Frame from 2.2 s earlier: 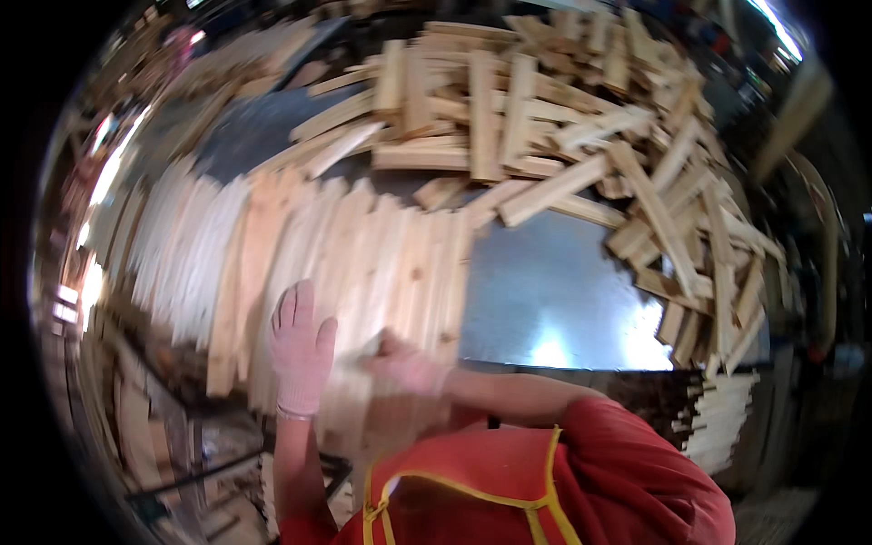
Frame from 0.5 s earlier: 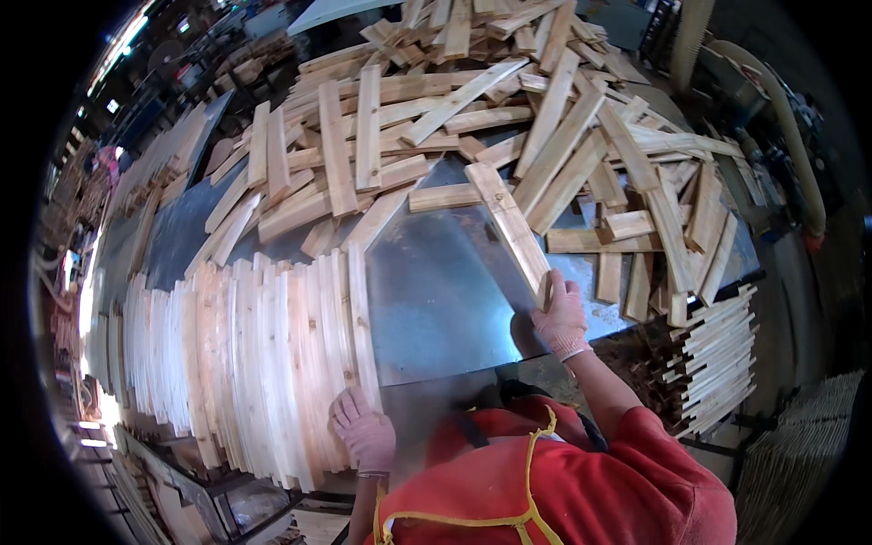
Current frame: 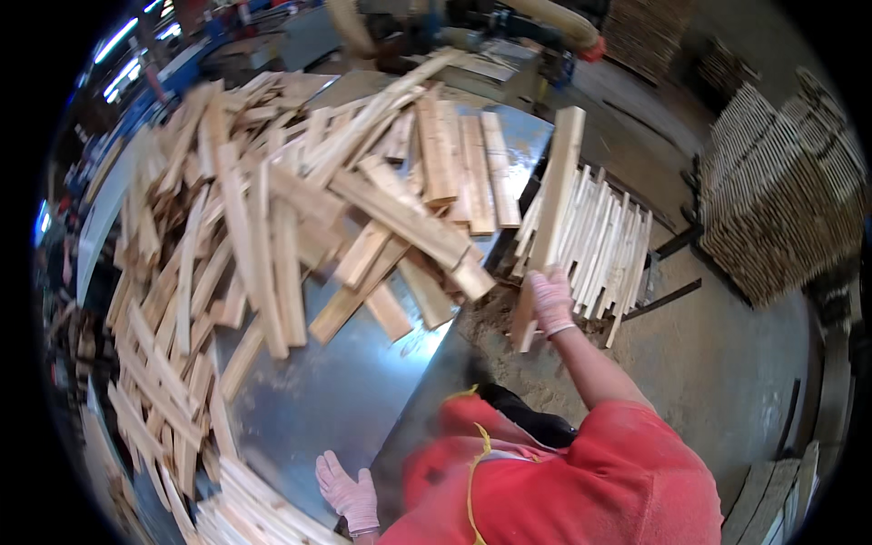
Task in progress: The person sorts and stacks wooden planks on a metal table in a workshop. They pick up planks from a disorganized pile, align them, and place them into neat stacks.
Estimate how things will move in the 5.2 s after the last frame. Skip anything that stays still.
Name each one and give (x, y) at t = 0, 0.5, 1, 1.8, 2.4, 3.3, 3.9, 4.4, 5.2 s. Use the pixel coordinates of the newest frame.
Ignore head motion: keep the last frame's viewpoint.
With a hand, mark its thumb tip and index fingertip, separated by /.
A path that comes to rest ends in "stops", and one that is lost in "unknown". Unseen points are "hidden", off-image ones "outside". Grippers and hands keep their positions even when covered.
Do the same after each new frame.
knotty wooden plank: (549, 225) (595, 226) hidden hidden hidden hidden hidden hidden hidden
wooden plank: (267, 259) (259, 237) (278, 275) (319, 439) (335, 388) (270, 492) hidden hidden hidden
wooden plank: (289, 272) (289, 272) (294, 267) (335, 429) (341, 376) (273, 487) hidden hidden hidden
wooden plank: (402, 218) (402, 218) (402, 218) (365, 379) (353, 367) (277, 480) hidden hidden hidden
wooden plank: hidden (240, 230) (240, 230) (240, 230) (287, 355) (287, 471) hidden hidden hidden
pale wooden plank: (224, 418) (224, 418) (224, 418) (224, 418) (224, 418) (224, 418) (232, 421) (201, 437) (251, 445)
left hand: (363, 473)/(326, 452) (286, 319)/(242, 315) (350, 339)/(296, 341) (390, 502)/(363, 469) (301, 439)/(262, 429) (347, 508)/(307, 521) (349, 509)/(314, 513) (345, 511)/(312, 524) (339, 491)/(301, 481)
right hand: (533, 273)/(542, 260) (598, 238)/(598, 237) (520, 209)/(526, 183) (396, 446)/(376, 410) (387, 448)/(383, 435) (329, 503)/(327, 491) (244, 427)/(231, 434) (202, 422)/(194, 426) (225, 443)/(224, 422)

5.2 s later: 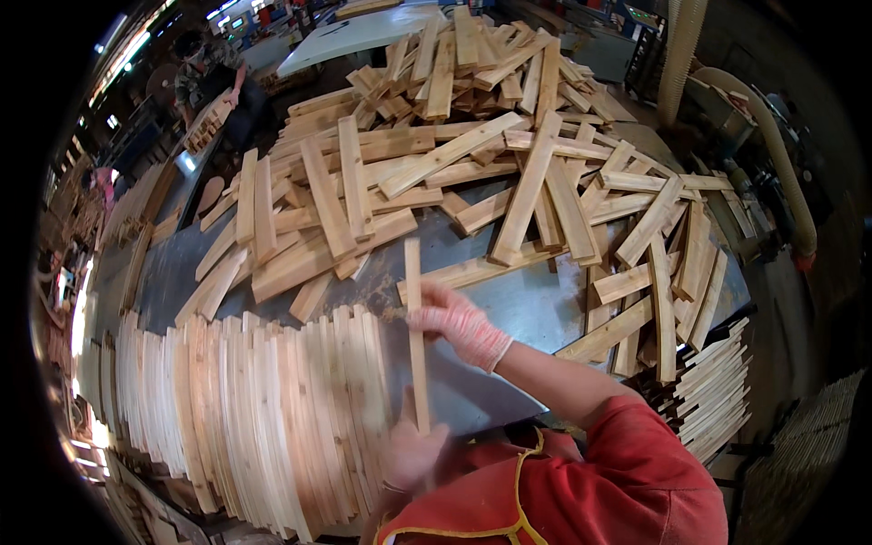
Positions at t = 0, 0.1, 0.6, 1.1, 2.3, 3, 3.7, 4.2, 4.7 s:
pale wooden plank: (417, 334) (411, 348) (381, 374) (383, 378) hidden hidden hidden hidden hidden
wooden plank: (526, 187) (526, 187) (533, 176) (487, 263) (392, 363) (404, 396) hidden hidden hidden
wooden plank: (568, 211) (568, 211) (568, 211) (559, 212) (404, 362) (418, 394) hidden hidden hidden
yellowish wooden plank: (477, 270) (477, 270) (477, 270) (477, 270) (488, 266) (509, 316) (509, 256) hidden hidden
wooden plank: hidden hidden hidden (633, 280) (633, 280) (633, 280) (633, 280) (643, 273) (600, 228)
left hand: (444, 430)/(408, 394) (430, 436)/(402, 407) (445, 389)/(410, 356) (483, 353)/(452, 323) (421, 436)/(391, 410) (507, 419)/(506, 415) (490, 366)/(489, 362) (600, 304)/(593, 267) (509, 307)/(506, 255)
right hand: (418, 316)/(416, 295) (439, 299)/(444, 280) (494, 244)/(512, 211) (558, 224)/(574, 215) (481, 286)/(477, 264) (497, 284)/(499, 285) (541, 395)/(532, 375) (688, 262)/(682, 271) (698, 257)/(684, 254)

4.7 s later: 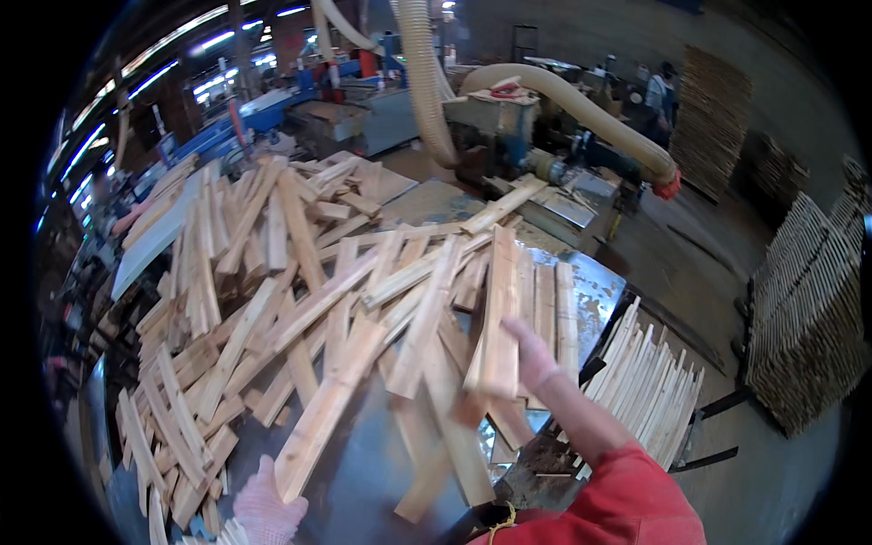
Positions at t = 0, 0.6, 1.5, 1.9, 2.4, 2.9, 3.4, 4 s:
wooden plank: (461, 422) (461, 422) (423, 405) (350, 506) outside outside hidden hidden
wooden plank: (330, 406) outside hidden hidden hidden hidden hidden hidden
reddish wooden plank: (500, 313) outside hidden hidden hidden hidden hidden hidden
tan wooden plank: (429, 480) (429, 480) (458, 398) (370, 506) outside outside hidden hidden
wooden plank: hidden (460, 418) (472, 389) (449, 439) (211, 320) hidden hidden hidden
pale wooden plank: (565, 320) (565, 320) (565, 320) (565, 320) (565, 320) (565, 320) (567, 333) (486, 249)
wooden plank: (425, 316) (425, 316) (425, 316) (425, 316) (425, 316) (425, 316) (425, 316) (381, 306)
left hand: (305, 504)/(274, 466) outside (450, 484)/(406, 454) outside outside outside (384, 443)/(356, 414) (358, 403)/(335, 373)
right hand: (500, 328)/(488, 329) outside (486, 424)/(481, 416) (452, 529)/(440, 527) (289, 404)/(290, 393) outside (548, 315)/(562, 306) (521, 293)/(512, 267)

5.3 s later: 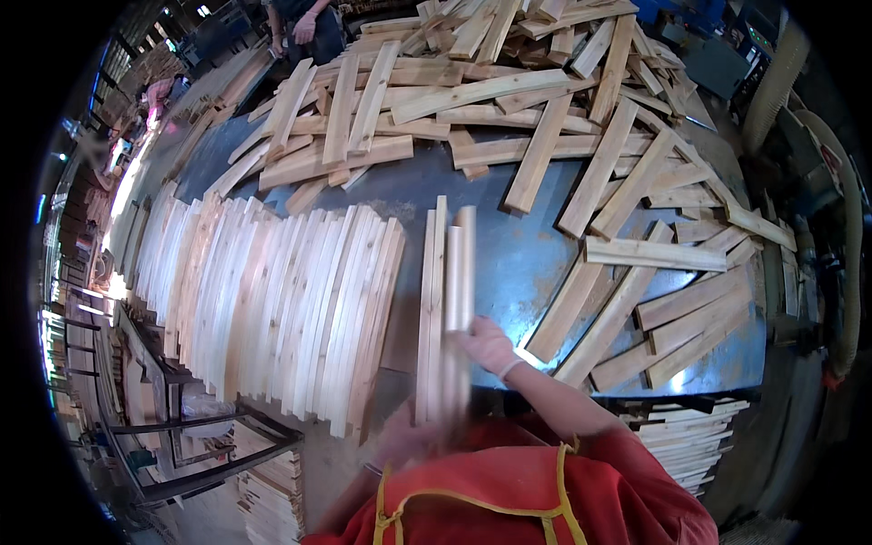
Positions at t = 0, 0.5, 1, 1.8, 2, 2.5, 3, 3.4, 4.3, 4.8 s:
pale wooden plank: (463, 311) (422, 296) hidden hidden hidden hidden hidden hidden hidden hidden
wooden plank: (436, 311) (408, 283) hidden hidden hidden hidden hidden hidden hidden hidden
tan wooden plank: (538, 153) (538, 153) (540, 137) (293, 284) (214, 295) (208, 300) stops
wooden plank: (634, 184) (644, 174) (635, 186) (430, 299) (425, 310) (425, 310) hidden hidden hidden hidden
wooden plank: (598, 166) (598, 166) (598, 166) (598, 166) (598, 166) (596, 167) (546, 257) (465, 294) hidden hidden
pale wooden plank: (655, 255) (655, 255) (655, 255) (655, 255) (655, 255) (655, 255) (651, 260) (534, 302) hidden hidden
tan wooden plank: (565, 302) (565, 302) (565, 302) (565, 302) (565, 302) (565, 302) (565, 302) (565, 302) (589, 260) (578, 274)
wooden plank: hidden hidden hidden hidden (690, 297) (690, 297) (690, 297) (690, 297) (687, 299) (659, 300)
left hand: (435, 422)/(415, 396) (433, 349)/(408, 307) (520, 200)/(503, 173) (292, 391)/(295, 370) (211, 379)/(227, 363) (325, 327)/(300, 305) (508, 349)/(489, 300) (454, 373)/(448, 347) (544, 363)/(534, 321) (513, 373)/(512, 337)
right hand: (452, 329)/(469, 321) (591, 204)/(601, 199) (629, 191)/(629, 194) (429, 360)/(440, 339) (482, 331)/(488, 312) (575, 187)/(589, 187) (659, 272)/(656, 244) (529, 303)/(531, 309) (697, 310)/(719, 324) (661, 311)/(673, 300)

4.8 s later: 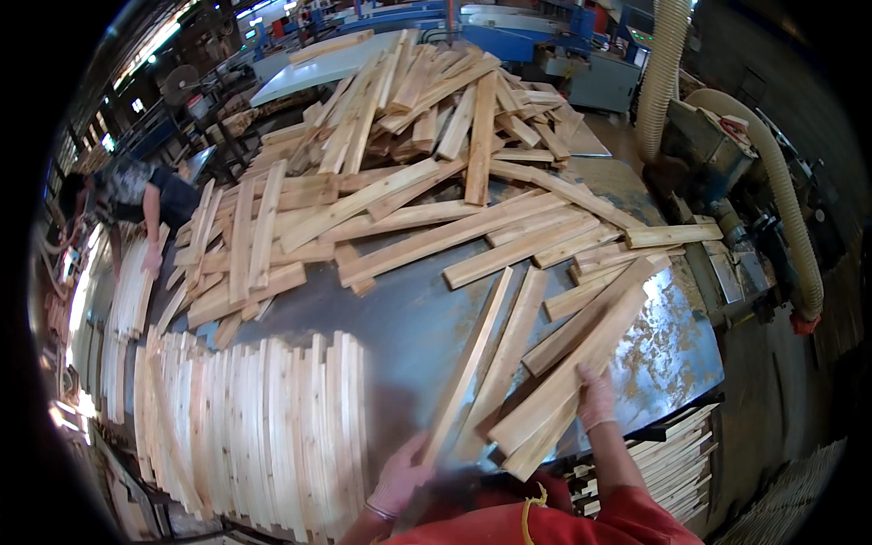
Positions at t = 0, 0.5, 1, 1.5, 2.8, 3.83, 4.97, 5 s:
tan wooden plank: (467, 368) (358, 432) hidden hidden hidden hidden hidden hidden
wooden plank: (572, 357) (378, 427) hidden hidden hidden hidden hidden hidden
wooden plank: (503, 361) (503, 361) (512, 348) (471, 386) hidden hidden hidden hidden
wooden plank: (579, 324) (579, 324) (581, 327) (535, 384) hidden hidden hidden hidden
wooden plank: hidden (555, 386) (555, 386) (555, 386) (526, 403) hidden hidden hidden
bundle of aligned wooden planks: hidden hidden hidden hidden hidden (408, 414) (338, 297) (351, 319)
left hand: (433, 467)/(428, 434) (406, 509)/(377, 479) (482, 452)/(467, 415) (456, 492)/(458, 458) (480, 493)/(472, 458) (403, 542)/(401, 535) (283, 443)/(232, 394) (291, 449)/(243, 407)
right hand: (576, 367)/(590, 350) (381, 450)/(388, 428) (592, 308)/(623, 308) (540, 373)/(544, 347) (575, 311)/(566, 297) (438, 377)/(445, 359) (448, 361)/(459, 310) (452, 374)/(463, 320)

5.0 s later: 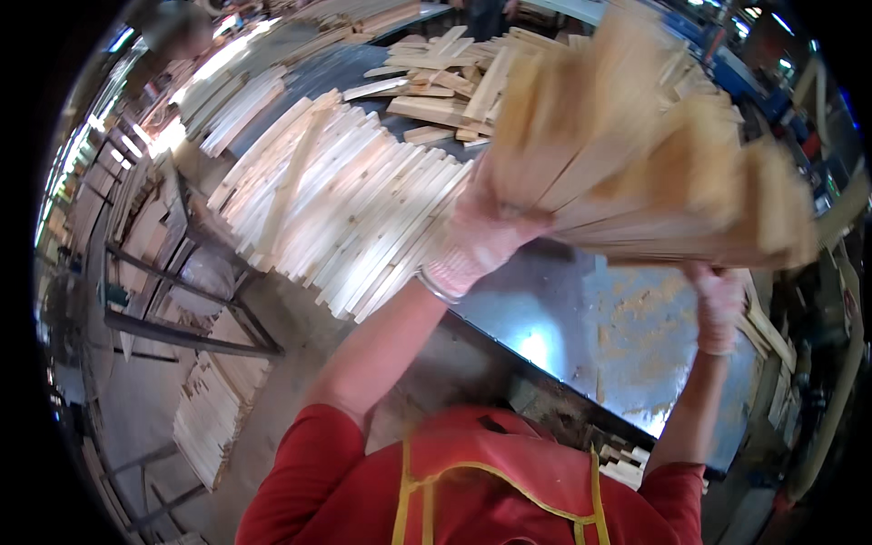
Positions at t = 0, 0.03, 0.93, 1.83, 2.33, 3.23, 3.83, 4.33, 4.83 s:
bundle of aligned wooden planks: (640, 170) (627, 191) (513, 309) (418, 218) (409, 228) stops
pale knotty wooden plank: (523, 91) (523, 91) (523, 91) (523, 91) (523, 91) (531, 92) (506, 274) (483, 240) (486, 240)
tan wooden plank: (494, 87) (494, 87) (494, 87) (494, 87) (494, 87) (478, 224) (492, 278) (474, 235) (476, 233)
wide wooden plank: (457, 122) (457, 122) (457, 122) (457, 122) (457, 122) (457, 122) (457, 122) (457, 122) (438, 109)
left hand: (540, 224)/(513, 158) (525, 237)/(509, 175) (468, 300)/(442, 282) (369, 196)/(354, 183) (441, 254)/(441, 217) (492, 258)/(486, 226) (447, 374)/(452, 334) (461, 290)/(457, 252) (453, 284)/(459, 258)
right hand: (688, 259)/(701, 239) (671, 274)/(692, 248) (561, 325)/(576, 327) (454, 237)/(454, 244) (494, 166)/(511, 156) (528, 144)/(543, 122) (489, 302)/(511, 297) (513, 198)/(517, 192) (497, 151)/(498, 124)

